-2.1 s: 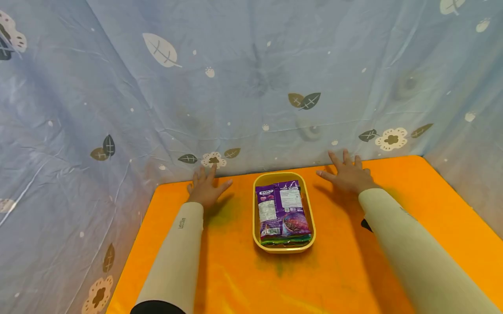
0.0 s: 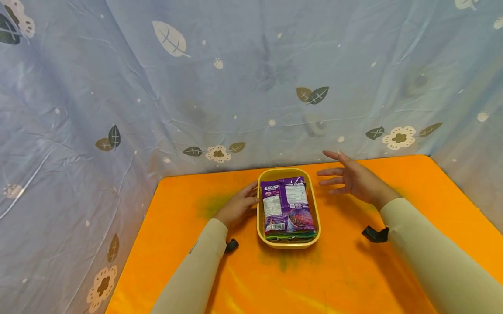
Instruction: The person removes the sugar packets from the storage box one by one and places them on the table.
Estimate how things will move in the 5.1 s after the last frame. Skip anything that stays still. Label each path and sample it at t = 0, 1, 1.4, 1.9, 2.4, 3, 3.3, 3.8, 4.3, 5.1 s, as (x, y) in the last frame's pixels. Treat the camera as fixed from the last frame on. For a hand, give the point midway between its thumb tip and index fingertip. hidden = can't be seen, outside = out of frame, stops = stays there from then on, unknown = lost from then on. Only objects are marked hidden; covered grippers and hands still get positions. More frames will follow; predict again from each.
purple candy packet: (286, 206) (285, 207) (282, 206) (282, 206) (283, 204) (295, 194) (305, 188) (323, 178) (338, 175) (340, 182)
right hand: (331, 152) (295, 182) (282, 196) (281, 198) (283, 197) (297, 186) (307, 180) (326, 169) (343, 165) (343, 175)

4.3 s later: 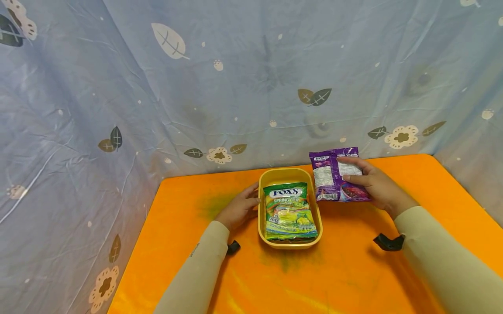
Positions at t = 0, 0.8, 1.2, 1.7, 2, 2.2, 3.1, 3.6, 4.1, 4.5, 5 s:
purple candy packet: (338, 175) (340, 179) (341, 181) (342, 184) stops
right hand: (344, 165) (344, 175) (344, 178) (353, 176) (360, 176) (364, 176) (370, 170) (358, 172) (336, 174) (320, 176) (304, 181)

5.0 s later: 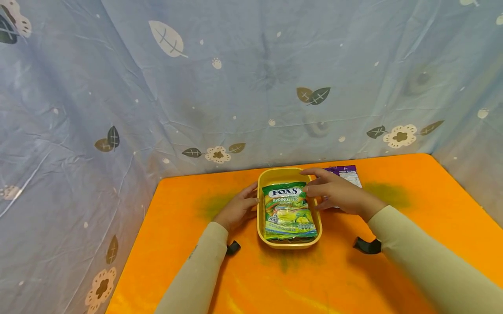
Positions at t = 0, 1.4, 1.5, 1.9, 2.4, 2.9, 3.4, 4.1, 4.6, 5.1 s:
green Fox's candy packet: (288, 210) (287, 210) (286, 210) (286, 209) (286, 206) (285, 206) (285, 203) (288, 196) (307, 187) (324, 183)
right hand: (303, 181) (291, 191) (291, 191) (289, 189) (281, 197) (282, 197) (283, 196) (289, 187) (307, 179) (324, 174)

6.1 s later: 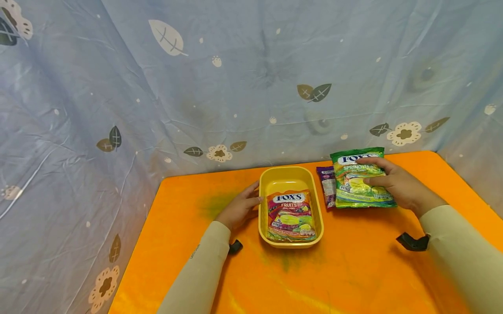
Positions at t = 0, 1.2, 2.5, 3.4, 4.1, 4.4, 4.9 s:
green Fox's candy packet: (362, 178) (388, 181) (391, 184) (394, 188) stops
right hand: (361, 169) (390, 171) (393, 179) (408, 176) (414, 162) (399, 162) (385, 163)

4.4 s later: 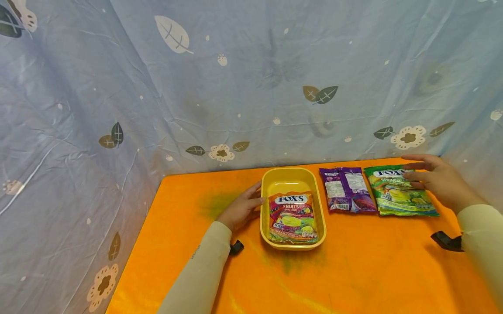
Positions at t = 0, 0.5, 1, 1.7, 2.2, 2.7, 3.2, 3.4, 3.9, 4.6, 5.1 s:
right hand: (403, 165) (389, 165) (366, 169) (341, 171) (322, 178) (301, 190) (290, 195) (288, 198) (291, 196) (284, 201) (280, 207)

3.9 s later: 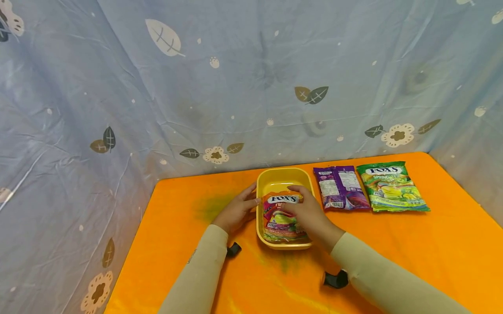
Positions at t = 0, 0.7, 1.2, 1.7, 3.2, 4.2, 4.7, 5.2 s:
red-orange Fox's candy packet: (284, 217) (283, 218) (283, 219) (283, 219) (283, 214) (294, 205) (307, 201) (328, 201)
right hand: (286, 195) (279, 201) (275, 207) (274, 208) (278, 204) (291, 193) (303, 190) (325, 189)

